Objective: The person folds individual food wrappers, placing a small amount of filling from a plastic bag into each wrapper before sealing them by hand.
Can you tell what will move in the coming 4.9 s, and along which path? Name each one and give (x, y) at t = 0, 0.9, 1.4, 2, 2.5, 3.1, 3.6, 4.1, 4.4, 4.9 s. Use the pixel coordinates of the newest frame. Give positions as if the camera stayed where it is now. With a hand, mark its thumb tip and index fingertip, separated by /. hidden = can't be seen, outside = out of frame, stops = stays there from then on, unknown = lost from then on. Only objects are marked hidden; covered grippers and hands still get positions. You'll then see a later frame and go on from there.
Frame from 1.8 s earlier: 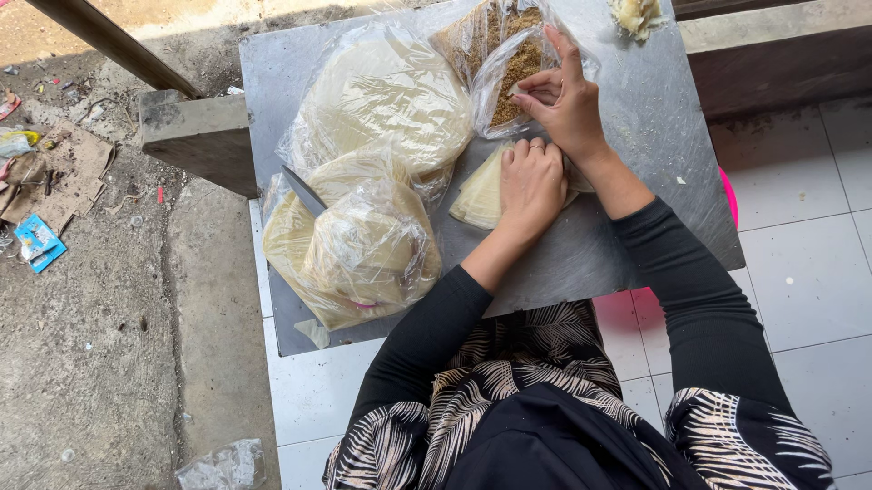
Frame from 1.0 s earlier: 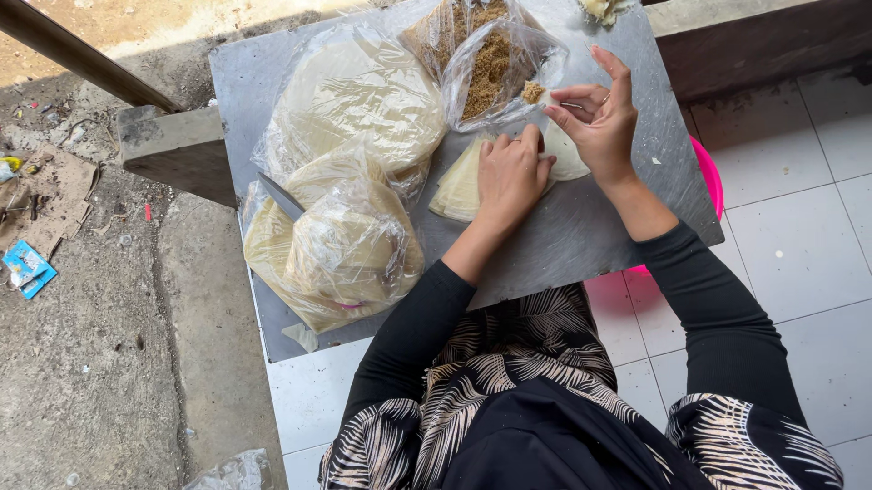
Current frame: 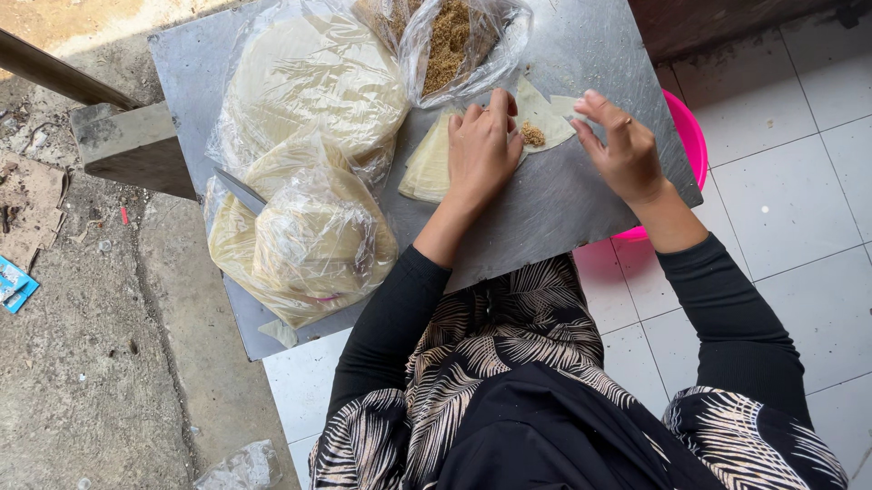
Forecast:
triangular pastry wrapper: (540, 120) (541, 116) (540, 116) (530, 114) (530, 118) (532, 105) (533, 105) (529, 105) (528, 106) (536, 118)
left hand: (519, 137)/(511, 111) (524, 155)/(526, 136) (523, 153)/(528, 140) (522, 150)/(527, 142) (523, 151)/(522, 133) (527, 124)/(514, 126) (521, 123)/(514, 121) (524, 118)/(511, 118) (518, 115)/(514, 115) (526, 131)/(520, 129)
right hand: (577, 121)/(595, 95) (571, 131)/(582, 86) (568, 131)/(590, 70) (546, 127)/(568, 68) (533, 155)/(556, 82) (529, 118)/(544, 58) (528, 136)/(536, 78) (528, 119)/(534, 60) (532, 123)/(535, 74) (544, 124)/(539, 80)

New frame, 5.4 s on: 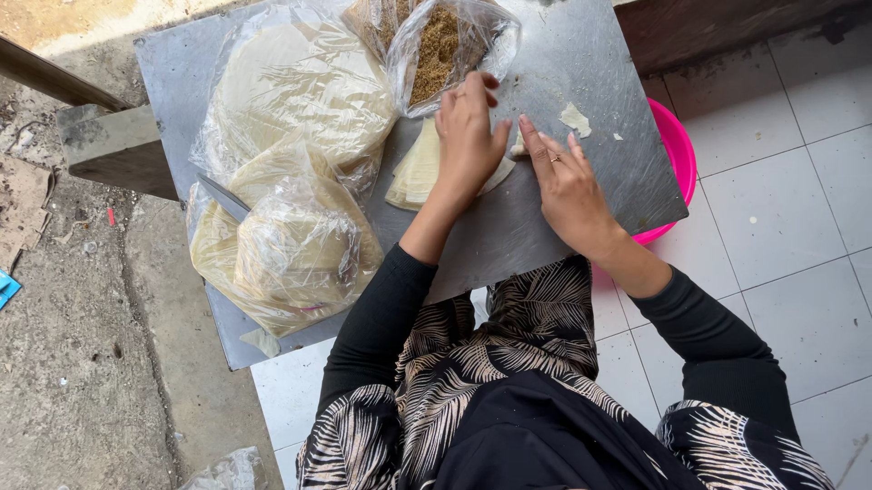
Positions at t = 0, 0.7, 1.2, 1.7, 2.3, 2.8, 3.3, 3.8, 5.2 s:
triangular pastry wrapper: (519, 146) (525, 119) (725, 127) hidden hidden hidden hidden hidden hidden
triangular pastry wrapper: hidden hidden (475, 161) (484, 155) (505, 121) (542, 105) (537, 139) stops
left hand: (504, 120)/(490, 85) (465, 81)/(437, 53) (471, 189)/(463, 150) (473, 164)/(469, 151) (476, 81)/(482, 90) (529, 125)/(533, 120) (528, 132)/(509, 119) (510, 140)/(492, 128) (509, 139)/(496, 128)
right hand: (548, 166)/(528, 118) (520, 123)/(543, 59) (742, 126)/(790, 92) (657, 72)/(691, 30) (584, 63)/(590, 8) (561, 77)/(582, 12) (588, 111)/(553, 86) (576, 131)/(536, 94) (574, 122)/(546, 88)

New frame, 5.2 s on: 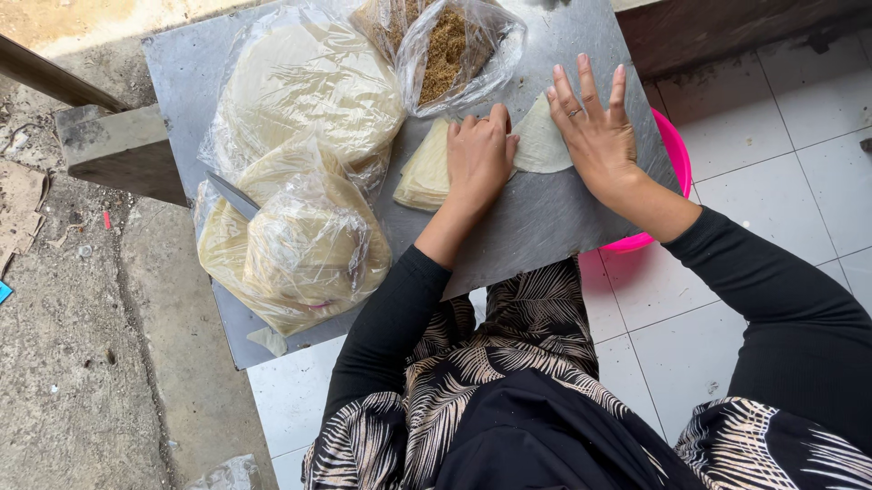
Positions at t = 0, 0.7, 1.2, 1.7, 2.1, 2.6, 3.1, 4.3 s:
right hand: (578, 123)/(551, 90) (607, 31)/outside (614, 41)/(580, 15) (615, 7)/outside (604, 75)/(566, 63) (579, 115)/(551, 103) (590, 112)/(555, 105) (563, 142)/(535, 146)

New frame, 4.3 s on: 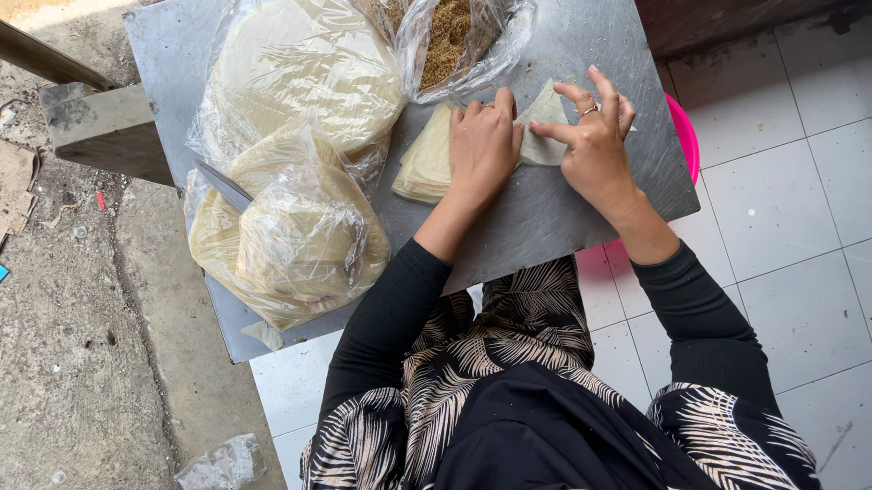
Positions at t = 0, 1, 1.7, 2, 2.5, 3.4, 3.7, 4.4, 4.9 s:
small torn pastry scrap: hidden (513, 65) (477, 43) (474, 36) (462, 41) (539, 81) (559, 137) (624, 109) (624, 109)
left hand: (519, 126)/(508, 114) (529, 136)/(513, 118) (530, 137)/(515, 119) (529, 137)/(514, 119) (529, 136)/(512, 120) (521, 136)/(509, 117) (514, 136)/(509, 115) (534, 163)/(532, 125) (526, 158)/(531, 150)
right hand: (565, 131)/(536, 135) (516, 48)/(529, 1) (492, 38)/outside (489, 30)/outside (467, 39)/(496, 13) (558, 86)/(592, 68) (570, 135)/(603, 117) (598, 140)/(626, 131) (558, 146)/(573, 134)

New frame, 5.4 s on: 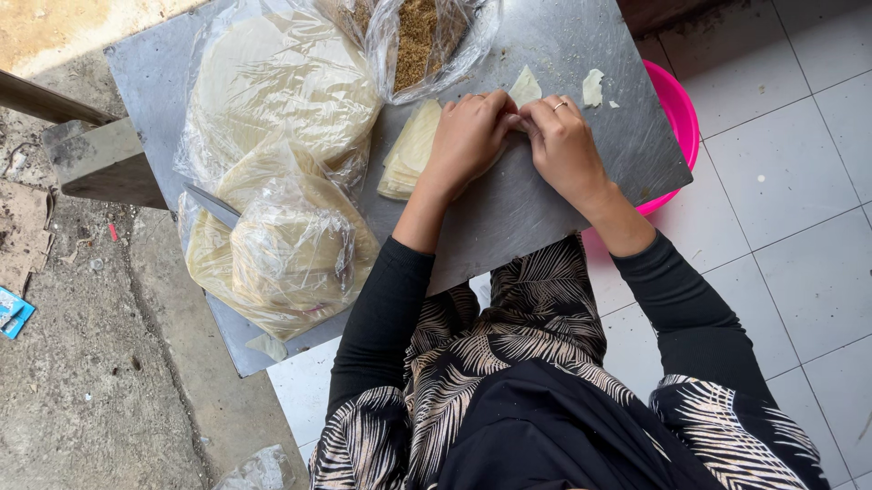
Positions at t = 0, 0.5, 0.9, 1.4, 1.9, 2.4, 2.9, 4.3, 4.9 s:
triangular pastry wrapper: (523, 98) (520, 107) (515, 104) (519, 128) (517, 137) (512, 134) (529, 111) hidden hidden
triangular pastry wrapper: hidden hidden hidden hidden hidden hidden hidden (465, 140) (443, 106)
left hand: (513, 121)/(505, 114) (506, 120)/(501, 117) (508, 121)/(501, 120) (517, 145)/(504, 137) (511, 149)/(507, 147) (486, 113)/(477, 89) (473, 175)/(462, 134) (467, 165)/(453, 144) (438, 80)/(425, 86)
right hand: (521, 122)/(523, 115) (529, 121)/(528, 112) (519, 124)/(524, 120) (523, 149)/(535, 138) (525, 152)/(528, 145) (535, 148)/(522, 118) (526, 125)/(523, 75) unknown

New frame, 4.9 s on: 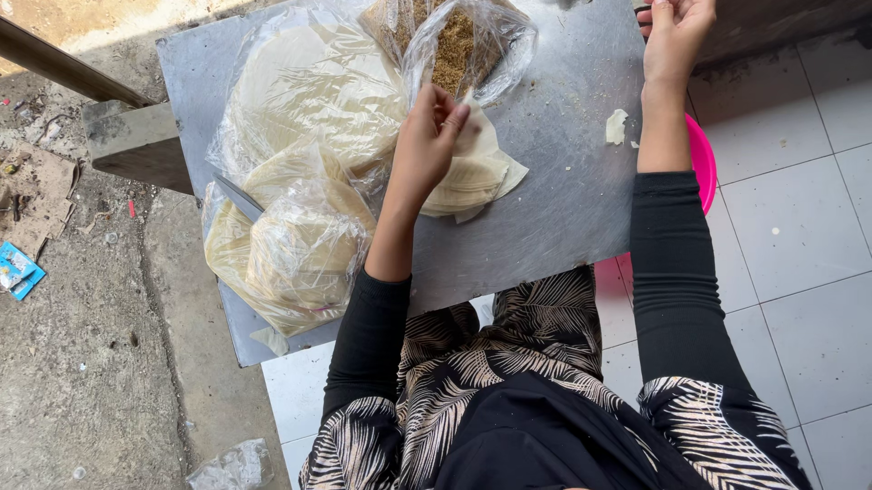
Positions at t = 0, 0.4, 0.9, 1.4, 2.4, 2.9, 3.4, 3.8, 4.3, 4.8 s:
triangular pastry wrapper: (471, 131) (497, 85) (554, 138) (555, 146) stops
left hand: (470, 107)/(457, 110) (507, 93)/(509, 68) (555, 154)/(536, 120) (532, 146)/(524, 130) (534, 150)/(524, 130) (528, 155)/(523, 133) stops
right hand: outside outside outside (630, 7)/outside (615, 15)/(587, 11) (583, 124)/(552, 119) (586, 137)/(567, 129) (585, 132)/(549, 119) (574, 139)/(541, 107) (607, 128)/(587, 114)

